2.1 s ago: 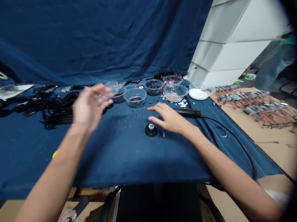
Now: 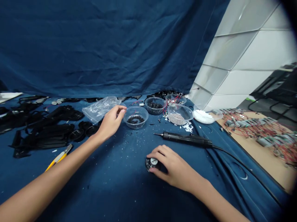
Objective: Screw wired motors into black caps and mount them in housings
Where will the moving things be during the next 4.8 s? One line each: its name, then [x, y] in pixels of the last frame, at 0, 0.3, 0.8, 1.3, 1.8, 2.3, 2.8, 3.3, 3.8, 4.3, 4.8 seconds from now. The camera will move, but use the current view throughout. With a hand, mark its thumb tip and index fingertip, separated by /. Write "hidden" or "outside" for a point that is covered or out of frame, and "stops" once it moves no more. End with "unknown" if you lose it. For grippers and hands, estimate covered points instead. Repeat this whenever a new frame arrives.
wired motor in round black cap: [153, 163] [152, 163] [154, 161] [158, 159] [154, 162] [155, 161] [156, 167] [157, 172] [155, 182] [155, 170] [156, 165]
left hand: [125, 110]/[127, 109] [146, 113]/[145, 115] [155, 101]/[152, 105] [158, 109]/[158, 109] [156, 99]/[156, 98] [155, 105]/[157, 106] [160, 150]/[161, 143] [164, 166]/[163, 160] [160, 178]/[164, 176] [150, 184]/[153, 180] [154, 179]/[157, 175]
right hand: [153, 170]/[148, 159] [154, 167]/[149, 159] [155, 165]/[150, 158] [166, 152]/[160, 148] [157, 165]/[156, 159] [160, 160]/[156, 148] [170, 161]/[170, 161] [174, 157]/[172, 155] [168, 192]/[162, 185] [159, 181]/[158, 174] [164, 179]/[157, 168]

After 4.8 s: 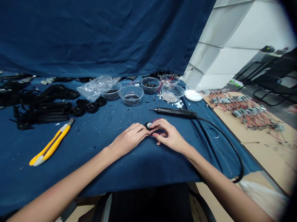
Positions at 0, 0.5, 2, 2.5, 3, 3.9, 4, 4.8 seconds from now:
black corded electric screwdriver: [176, 113] [176, 113] [176, 113] [173, 112] [216, 94] [205, 113] [205, 113] [190, 113]
left hand: [147, 137]/[150, 135] [149, 132]/[151, 130] [146, 134]/[151, 130] [144, 133]/[149, 131] [144, 134]/[149, 130] [172, 96]/[174, 95] [171, 97]/[173, 96] [152, 108]/[154, 108]
right hand: [155, 135]/[150, 129] [154, 126]/[153, 123] [174, 119]/[171, 120] [175, 108]/[171, 116] [213, 90]/[215, 90] [207, 100]/[206, 100] [207, 101]/[206, 100] [195, 102]/[195, 105]

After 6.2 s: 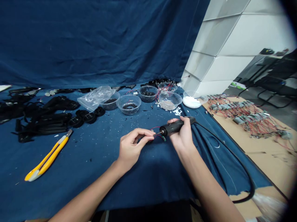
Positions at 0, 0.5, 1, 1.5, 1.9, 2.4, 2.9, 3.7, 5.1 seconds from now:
black corded electric screwdriver: [177, 126] [176, 127] [176, 128] [176, 128] [175, 128] [181, 126] [188, 123] [183, 123] [197, 122]
left hand: [152, 137]/[152, 137] [152, 138]/[152, 138] [152, 138]/[152, 138] [151, 138]/[152, 137] [151, 138]/[154, 137] [147, 145]/[149, 140] [144, 142]/[148, 142] [146, 141]/[147, 140] [149, 145]/[146, 146]
right hand: [179, 117]/[180, 120] [178, 117]/[179, 121] [177, 118]/[178, 121] [177, 118]/[178, 122] [177, 119]/[178, 122] [184, 117]/[185, 120] [190, 114]/[188, 117] [183, 115]/[182, 119] [197, 115]/[193, 120]

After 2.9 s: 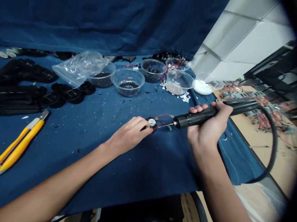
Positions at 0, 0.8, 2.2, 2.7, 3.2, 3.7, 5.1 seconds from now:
black corded electric screwdriver: [211, 113] [211, 113] [234, 115] [203, 114] [198, 116] [190, 116] [182, 119]
left hand: [148, 133]/[152, 132] [150, 131]/[151, 129] [153, 135]/[149, 136] [152, 134]/[155, 133] [154, 135]/[153, 134] [154, 137]/[155, 137] [152, 132]/[150, 134]
right hand: [218, 102]/[215, 106] [215, 102]/[210, 107] [237, 103]/[227, 111] [209, 103]/[206, 108] [202, 103]/[200, 108] [195, 104]/[193, 109] [186, 108]/[185, 112]

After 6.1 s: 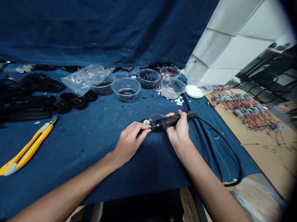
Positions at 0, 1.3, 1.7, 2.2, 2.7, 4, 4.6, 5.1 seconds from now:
black corded electric screwdriver: [175, 120] [202, 111] [196, 112] [196, 112] [191, 108] [181, 93] [217, 88] [176, 113]
left hand: [149, 132]/[151, 129] [144, 131]/[147, 129] [145, 131]/[147, 129] [145, 131]/[146, 129] [145, 131]/[146, 129] [145, 132]/[145, 130] [145, 131]/[146, 130] [143, 130]/[143, 131]
right hand: [179, 110]/[177, 113] [199, 105]/[195, 109] [192, 105]/[193, 107] [192, 105]/[192, 107] [184, 102]/[188, 102] [150, 104]/[160, 96] [204, 82]/[203, 84] unknown

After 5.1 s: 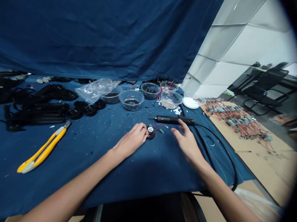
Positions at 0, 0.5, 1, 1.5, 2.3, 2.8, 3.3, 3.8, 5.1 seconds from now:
wired motor in round black cap: [150, 132] [148, 135] [147, 143] [147, 143] [146, 139] [147, 138] [148, 136] [147, 136] [134, 130]
black oblong plastic housing: hidden hidden hidden hidden [127, 148] [130, 138] [135, 139] [135, 138] [145, 142]
left hand: [147, 134]/[146, 135] [94, 118]/[93, 113] [57, 106]/[56, 104] unknown

